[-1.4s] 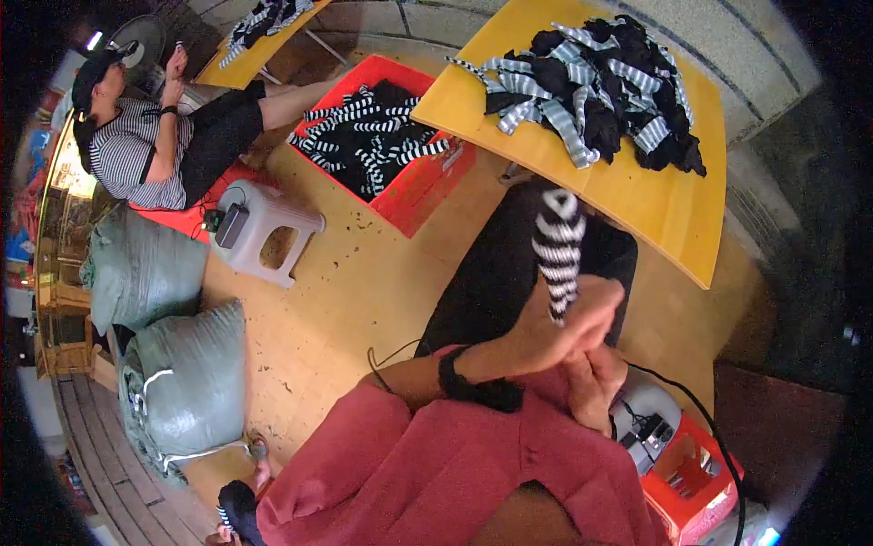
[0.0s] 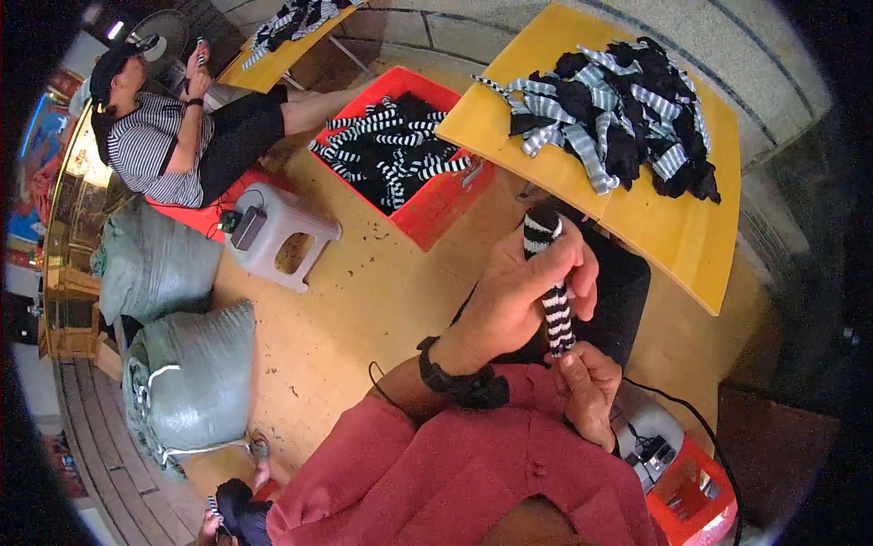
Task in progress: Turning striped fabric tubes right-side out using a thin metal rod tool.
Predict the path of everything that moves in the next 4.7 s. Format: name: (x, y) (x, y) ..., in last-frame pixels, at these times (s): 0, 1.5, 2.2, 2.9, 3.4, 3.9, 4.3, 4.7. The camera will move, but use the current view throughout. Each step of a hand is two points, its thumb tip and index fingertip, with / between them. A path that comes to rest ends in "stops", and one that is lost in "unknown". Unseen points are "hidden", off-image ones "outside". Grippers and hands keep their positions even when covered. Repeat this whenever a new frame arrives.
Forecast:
black-and-white striped fabric tube with black foot: (552, 289) (554, 281) (537, 283) (552, 295) (552, 305) (551, 296) (581, 280) (571, 276)
left hand: (568, 245)/(574, 262) (539, 266)/(576, 269) (529, 257)/(551, 245) (574, 315)/(599, 275) (526, 266)/(559, 241) (545, 293)/(575, 246) (574, 295)/(614, 265) (551, 258)/(592, 257)
right hand: (568, 355)/(553, 358) (568, 370)/(563, 369) (566, 374)/(565, 367) (568, 374)/(563, 377) (566, 376)/(559, 375) (563, 382)/(558, 380) (583, 362)/(571, 364) (570, 361)/(564, 362)

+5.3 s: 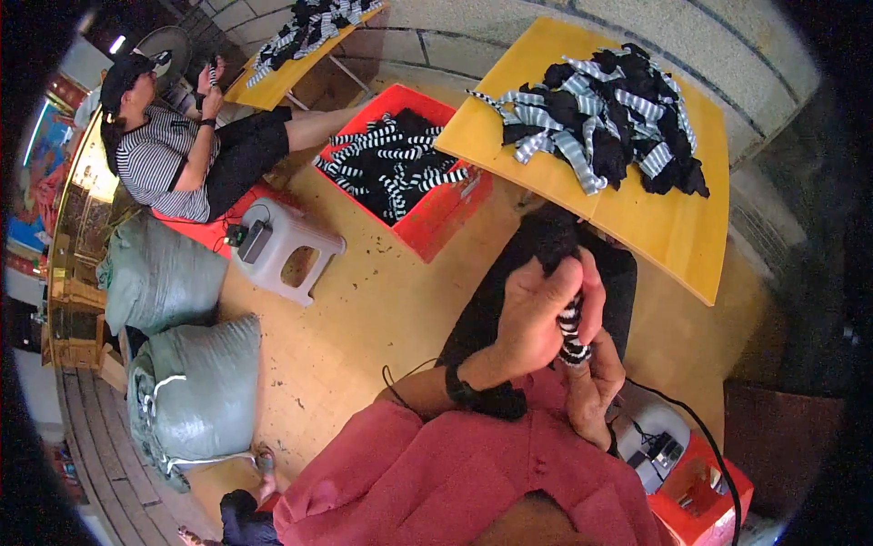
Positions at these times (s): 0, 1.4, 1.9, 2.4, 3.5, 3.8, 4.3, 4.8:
black-and-white striped fabric tube with black foot: (567, 289) (532, 262) (533, 266) (547, 272) (548, 281) (553, 297) (545, 285) (568, 287)
left hand: (558, 257)/(584, 273) (499, 220)/(538, 222) (504, 219)/(536, 222) (517, 227)/(552, 230) (525, 239)/(563, 244) (558, 259)/(566, 305) (534, 226)/(563, 225) (570, 271)/(589, 299)
right hand: (568, 354)/(574, 324) (559, 340)/(563, 313) (561, 344)/(564, 318) (554, 358)/(548, 324) (558, 353)/(562, 323) (578, 357)/(584, 326) (566, 358)/(576, 323) (567, 354)/(575, 309)

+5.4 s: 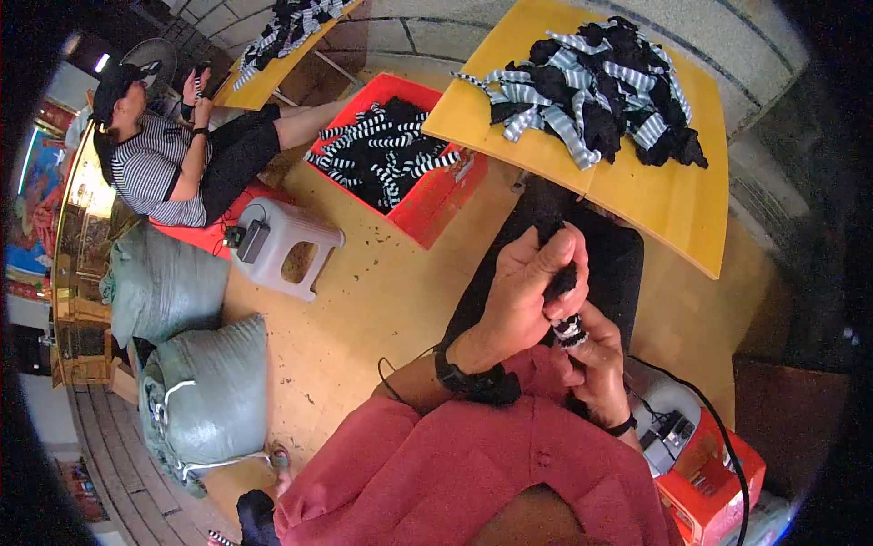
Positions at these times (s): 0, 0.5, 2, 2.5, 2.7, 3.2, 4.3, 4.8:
black-and-white striped fabric tube with black foot: (561, 276) (520, 249) (535, 288) (536, 297) (543, 276) (531, 253) (540, 252) (551, 270)
left hand: (557, 235)/(577, 258) (493, 184)/(502, 185) (503, 224)/(534, 241) (541, 254)/(554, 274) (533, 242)/(555, 228) (493, 206)/(474, 196) (510, 202)/(511, 194) (537, 233)/(542, 233)
right hand: (570, 341)/(559, 301) (560, 337)/(562, 306) (568, 342)/(573, 298) (560, 360)/(550, 309) (564, 350)/(553, 302) (556, 342)/(560, 303) (564, 337)/(568, 304) (571, 343)/(574, 308)

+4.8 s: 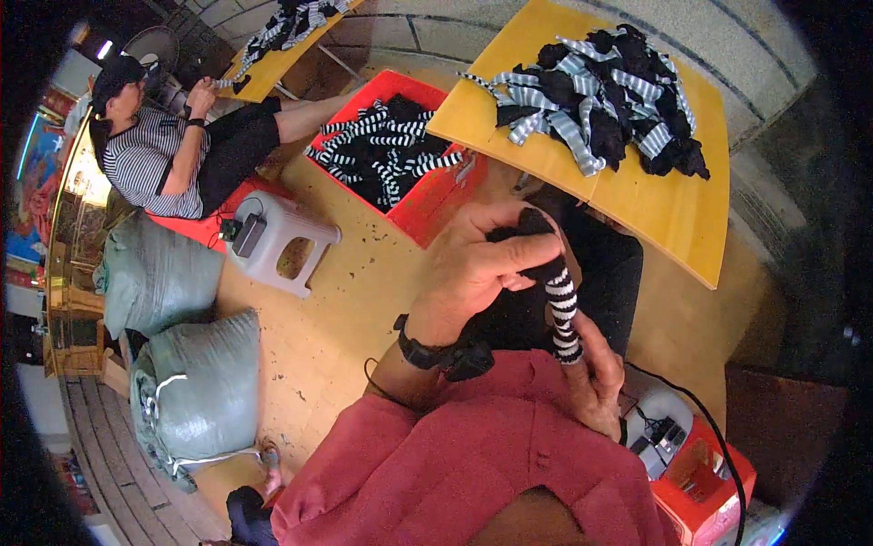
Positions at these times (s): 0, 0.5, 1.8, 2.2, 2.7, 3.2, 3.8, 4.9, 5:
black-and-white striped fabric tube with black foot: (557, 277) (560, 281) (558, 283) (558, 279) (556, 280) (565, 268) (535, 254) (579, 278) (577, 267)
left hand: (546, 241)/(551, 241) (556, 241)/(561, 235) (530, 221)/(573, 219) (542, 219)/(580, 217) (550, 230)/(574, 271) (534, 215)/(534, 193) (489, 195)/(463, 164) (589, 264)/(591, 235) (566, 233)/(579, 210)
right hand: (572, 350)/(577, 316) (568, 361)/(570, 323) (560, 353)/(575, 308) (566, 365)/(556, 316) (565, 364)/(585, 312) (574, 360)/(584, 319) (569, 384)/(582, 338) (574, 352)/(600, 308) (572, 353)/(600, 308)

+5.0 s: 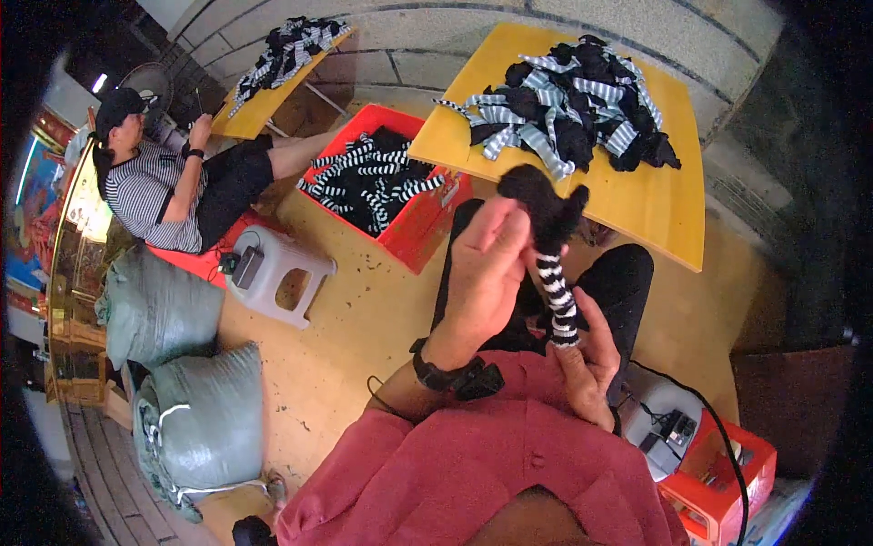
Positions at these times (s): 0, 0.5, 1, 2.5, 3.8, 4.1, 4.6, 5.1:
black-and-white striped fabric tube with black foot: (548, 254) (546, 285) (537, 293) (533, 296) (505, 248) (555, 257) (567, 273) (545, 275)
thin metal rod: hidden hidden hidden hidden (663, 184) (667, 207) stops
left hand: (527, 216)/(540, 198) (549, 247)/(562, 268) (509, 234)/(537, 237) (525, 252)/(541, 261) (507, 203)/(490, 199) (558, 228)/(547, 214) (545, 229)/(549, 225) (558, 242)/(549, 243)
right hand: (558, 342)/(580, 296) (562, 351)/(582, 305) (557, 363)/(569, 310) (547, 359)/(550, 309) (666, 210)/(674, 201) (585, 261)/(576, 252) (612, 255)/(617, 236) (541, 308)/(561, 250)

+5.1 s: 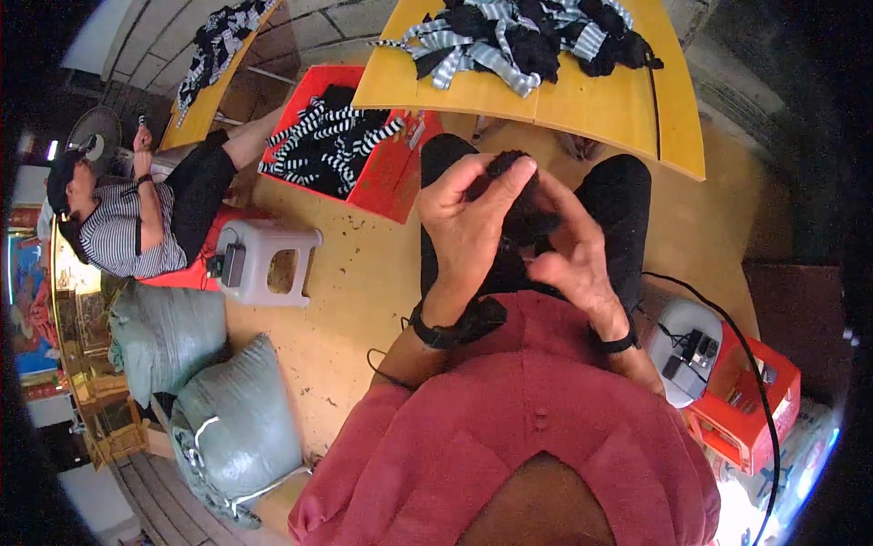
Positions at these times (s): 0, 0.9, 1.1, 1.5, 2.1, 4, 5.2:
black-and-white striped fabric tube with black foot: (520, 212) (483, 203) (496, 199) (473, 199) (488, 209) (513, 218) (513, 196)
left hand: (526, 169)/(516, 172) (469, 161)/(457, 159) (491, 180)/(494, 171) (449, 142)/(465, 145) (485, 174)/(478, 172) (503, 184)/(502, 172) (525, 208)/(541, 206)
right hand: (521, 251)/(534, 177) (492, 207)/(488, 177) (499, 198)/(484, 176) (499, 241)/(490, 245) (525, 233)/(530, 189) (536, 167)/(524, 165) (577, 144)/(568, 135)

